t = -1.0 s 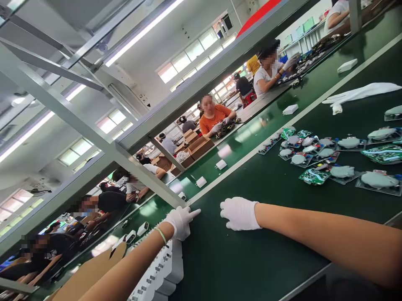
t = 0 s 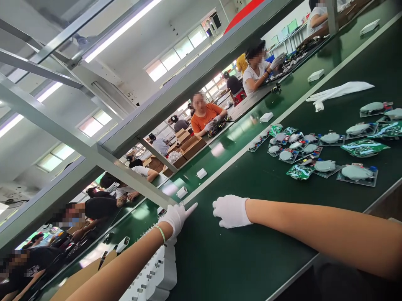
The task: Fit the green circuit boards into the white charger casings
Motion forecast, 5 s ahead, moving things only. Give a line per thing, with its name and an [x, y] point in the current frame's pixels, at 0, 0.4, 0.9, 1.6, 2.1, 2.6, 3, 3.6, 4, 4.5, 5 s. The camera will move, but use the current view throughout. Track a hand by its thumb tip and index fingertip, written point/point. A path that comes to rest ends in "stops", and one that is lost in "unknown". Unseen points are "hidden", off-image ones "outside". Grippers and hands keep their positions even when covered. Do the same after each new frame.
white charger casing: hidden [211, 221] [212, 228] [213, 239] [212, 240] [207, 239] [198, 233] [200, 241] [192, 236] [186, 244] [190, 249]
white charger casing: hidden [215, 228] [216, 236] [217, 248] [216, 248] [211, 248] [209, 243] stops
green circuit board: hidden hidden hidden hidden [226, 215] [224, 214] [205, 207] [198, 237] [191, 228] [190, 233] [189, 246]
left hand: [179, 229]/[195, 203] [202, 229]/[205, 205] unknown
right hand: [219, 225]/[220, 217] [221, 209]/[222, 204] [254, 153]/[257, 145] [252, 170]/[254, 167] [235, 221]/[222, 203] [228, 219]/[221, 211] [211, 210]/[200, 206] [206, 237]/[192, 231] [196, 230]/[187, 222] [195, 236]/[186, 226] [201, 248]/[181, 238]

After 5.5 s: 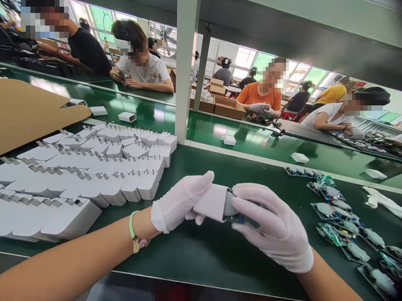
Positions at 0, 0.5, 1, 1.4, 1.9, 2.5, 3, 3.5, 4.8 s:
white charger casing: [211, 202] [209, 209] [217, 214] [216, 233] [199, 191] [211, 152] [178, 138] [135, 118] [135, 118]
green circuit board: [232, 207] [225, 210] [240, 217] [244, 242] [233, 201] [248, 154] hidden hidden hidden
left hand: [217, 167]/[220, 203] [211, 170]/[219, 204] [233, 206]/[238, 226] [234, 248]/[248, 224] [234, 192]/[229, 192] [272, 144]/[256, 165] unknown
right hand: [238, 216]/[230, 201] [234, 257]/[236, 179] [242, 213]/[214, 185] [246, 244]/[217, 213] [238, 195]/[220, 172] [258, 161]/[252, 147] [247, 167]/[258, 146] [301, 184]/[304, 179] [239, 204]/[236, 184]

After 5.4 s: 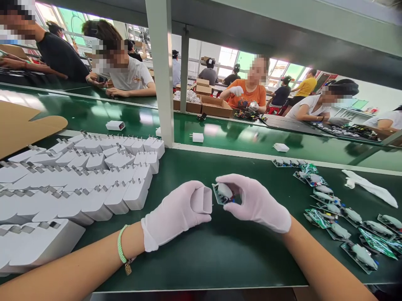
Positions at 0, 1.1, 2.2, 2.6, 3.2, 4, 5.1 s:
white charger casing: [202, 200] [219, 203] [224, 228] [224, 209] [153, 167] [42, 101] [42, 101]
white charger casing: hidden hidden hidden hidden hidden [56, 246] [81, 238]
green circuit board: [224, 194] [216, 210] [220, 230] [196, 205] hidden hidden hidden
left hand: [208, 216]/[203, 195] [217, 233]/[209, 193] [214, 238]/[221, 211] [194, 220]/[201, 198] [220, 147]/[218, 142] [0, 248]/[66, 199] [55, 253]/[58, 220]
right hand: [227, 203]/[218, 183] [214, 260]/[212, 186] [214, 237]/[201, 183] [206, 218]/[206, 170] [211, 209]/[202, 186] [217, 196]/[206, 179] [218, 196]/[207, 181]

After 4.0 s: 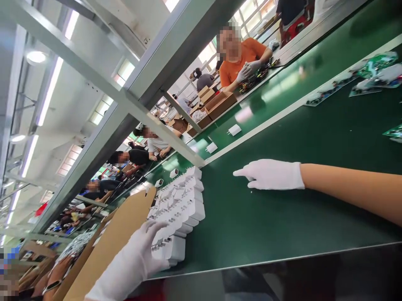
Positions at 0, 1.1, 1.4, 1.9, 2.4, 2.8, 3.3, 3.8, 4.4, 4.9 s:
white charger casing: hidden [172, 250] [174, 251] [186, 248] [207, 225] [229, 201] [258, 169] [254, 228] [255, 217] [228, 200]
white charger casing: [177, 247] [185, 242] [187, 243] [199, 241] [249, 194] [256, 171] [249, 171] [244, 172] stops
white charger casing: hidden [178, 247] [180, 247] [191, 245] hidden hidden hidden [234, 179] stops
green circuit board: [316, 98] [316, 98] [316, 98] [316, 98] [316, 98] hidden hidden hidden [284, 127] [273, 135]
left hand: [160, 251]/[168, 224] [179, 251]/[171, 235] [181, 252]/[174, 235] [193, 250]/[187, 231] [246, 202]/[244, 184] [258, 181]/[251, 156] [261, 180]/[260, 163] [267, 231]/[265, 210] [268, 222]/[260, 195] [240, 215]/[235, 186]
right hand: [250, 182]/[235, 173] [250, 183]/[238, 174] [249, 183]/[237, 175] [250, 183]/[237, 175] [249, 179]/[237, 171] [286, 123]/[291, 116] [304, 115]/[311, 101] [291, 119]/[295, 114] [280, 132]/[275, 122] [267, 144]/[262, 137]

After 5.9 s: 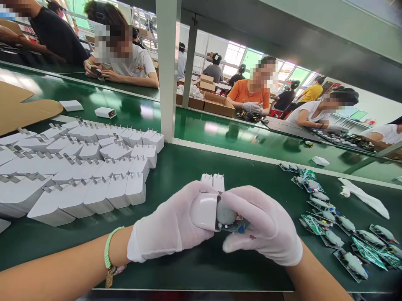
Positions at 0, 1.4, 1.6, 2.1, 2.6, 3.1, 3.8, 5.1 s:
white charger casing: [205, 211] [180, 189] [209, 152] [176, 137] [122, 111] stops
white charger casing: [218, 182] [218, 182] [218, 182] [218, 182] [219, 183] [219, 184] [204, 174] [208, 189]
green circuit board: [229, 216] [232, 206] [250, 155] hidden hidden hidden hidden hidden
green circuit board: hidden hidden hidden hidden hidden hidden [324, 197] [224, 196]
left hand: [216, 227]/[215, 202] [195, 198]/[196, 177] [214, 162]/[212, 152] [212, 138]/[211, 133] unknown
right hand: [220, 245]/[220, 194] [225, 190]/[218, 166] [255, 156]/[245, 147] [234, 169]/[234, 169] [238, 171]/[241, 170] [249, 172]/[252, 170] [304, 198]/[309, 199] [225, 185]/[230, 194]

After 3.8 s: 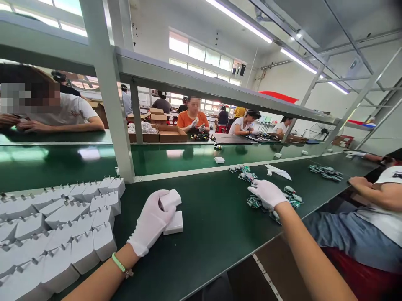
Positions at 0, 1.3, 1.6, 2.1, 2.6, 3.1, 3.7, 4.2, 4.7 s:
white charger casing: [170, 200] [176, 210] [178, 211] [174, 207] [180, 214] [178, 216] [180, 216] [187, 226] [173, 220]
green circuit board: [255, 183] [191, 211] [193, 208] [188, 204] [192, 211] [192, 211] [189, 215] [195, 226] [174, 220]
left hand: [172, 207]/[168, 195] [175, 219]/[182, 201] [177, 220]/[183, 201] [178, 215]/[179, 197] [184, 226]/[183, 204] [184, 227]/[182, 205] [188, 231]/[181, 203] [193, 236]/[189, 213] [175, 224]/[181, 203]
right hand: [246, 188]/[250, 188] [189, 202]/[195, 207] [188, 195]/[196, 209] [189, 213]/[183, 193] [194, 221]/[192, 202] [194, 222]/[190, 201] [190, 212]/[179, 195] [187, 223]/[178, 219] [198, 196]/[184, 190]

